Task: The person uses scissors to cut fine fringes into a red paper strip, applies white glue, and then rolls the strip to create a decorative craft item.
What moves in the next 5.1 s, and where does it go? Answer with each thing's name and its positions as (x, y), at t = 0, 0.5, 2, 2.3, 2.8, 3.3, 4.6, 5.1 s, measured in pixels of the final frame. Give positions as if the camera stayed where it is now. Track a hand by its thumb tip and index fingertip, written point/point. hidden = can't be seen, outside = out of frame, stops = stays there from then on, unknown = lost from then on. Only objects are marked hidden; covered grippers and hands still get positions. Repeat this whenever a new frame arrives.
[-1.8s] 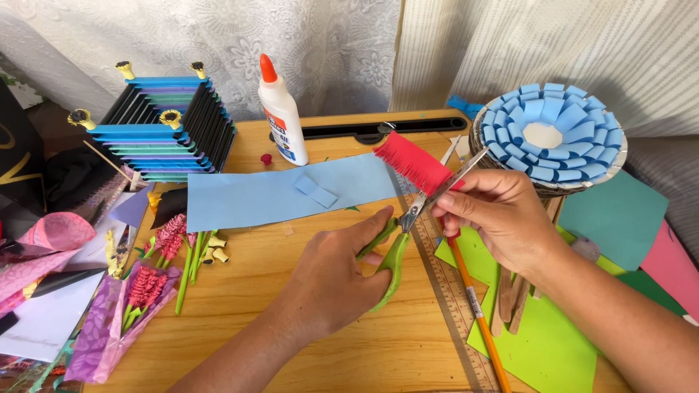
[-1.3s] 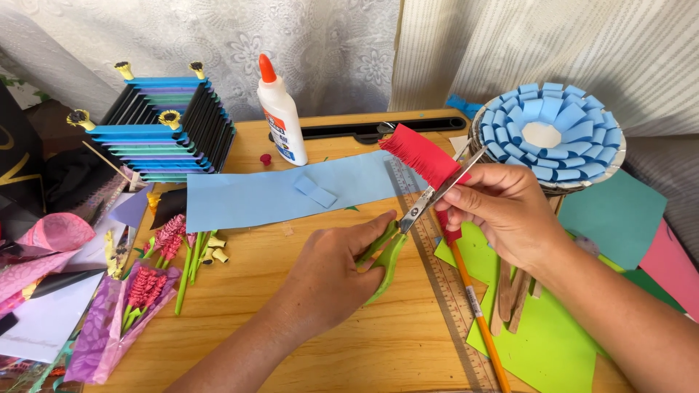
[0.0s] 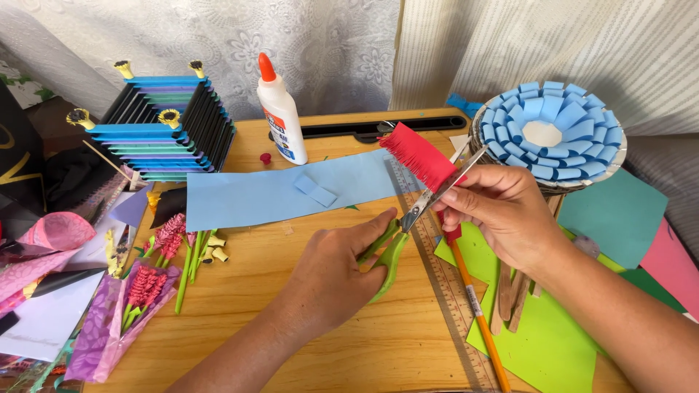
left hand: (389, 256)/(397, 211) (381, 265)/(395, 212) (376, 267)/(395, 207) (384, 259)/(394, 212) (382, 257)/(396, 212) (386, 252)/(396, 211) (381, 266)/(394, 209) (381, 262)/(397, 212)
right hand: (447, 199)/(443, 193) (442, 203)/(442, 204) (447, 198)/(445, 193) (446, 199)/(445, 193) (447, 198)/(443, 193) (445, 196)/(455, 184) (456, 190)/(475, 181) (455, 189)/(473, 183)

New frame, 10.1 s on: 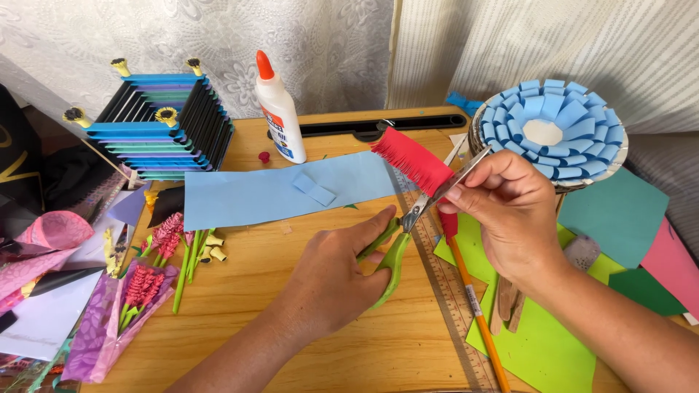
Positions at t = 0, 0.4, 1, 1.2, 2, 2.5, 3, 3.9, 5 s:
green-handled scissors: (412, 216) (411, 216) (407, 216) (408, 225) (406, 238) (406, 238) (407, 239) (393, 231) (394, 237)
red fringed paper strip: (417, 163) (420, 159) (420, 155) (429, 161) (429, 175) (427, 178) (426, 179) (434, 167) (431, 173)
left hand: (384, 262)/(395, 210) (390, 259)/(394, 211) (369, 263)/(390, 210) (366, 268)/(399, 229) (357, 276)/(390, 229) (361, 276)/(390, 226) (361, 278)/(390, 229) (351, 272)/(376, 219) (348, 277)/(376, 226)
right hand: (451, 192)/(471, 186) (455, 189)/(475, 183) (453, 188)/(474, 156) (463, 205)/(458, 140) (457, 229)/(445, 197) (452, 228)/(443, 200) (450, 227)/(439, 198) (469, 210)/(448, 182) (502, 179)/(455, 183)

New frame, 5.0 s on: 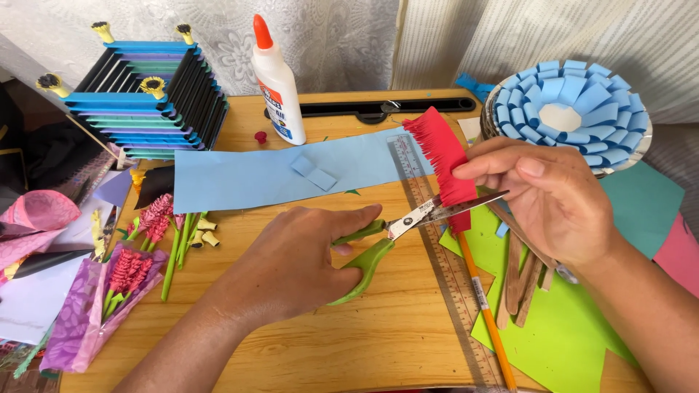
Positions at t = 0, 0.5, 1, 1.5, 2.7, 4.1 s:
right hand: (522, 164)/(470, 167) (514, 166)/(463, 170) (511, 166)/(461, 170) (513, 164)/(460, 174) (532, 153)/(468, 158) (512, 164)/(456, 175)

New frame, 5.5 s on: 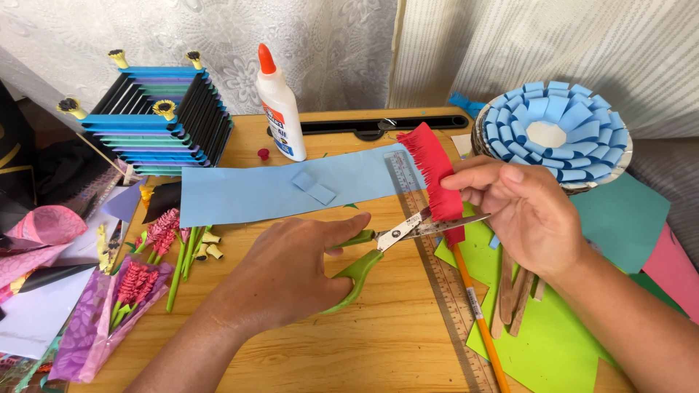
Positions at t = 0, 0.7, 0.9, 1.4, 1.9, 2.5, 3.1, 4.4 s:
red fringed paper strip: (435, 170) (429, 177) (429, 177) (428, 177) (422, 180) (422, 182) (445, 167) (426, 180)
left hand: (338, 279)/(367, 219) (340, 277)/(371, 223) (338, 277)/(373, 223) (339, 275)/(375, 226) (342, 277)/(376, 224) (338, 279)/(376, 224) (323, 274)/(355, 215) (335, 275)/(367, 221)
right hand: (508, 169)/(453, 180) (498, 178)/(447, 188) (497, 179)/(447, 187) (495, 180)/(445, 188) (484, 186)/(438, 192) (483, 184)/(436, 192) (473, 188)/(456, 163) (459, 205)/(437, 194)

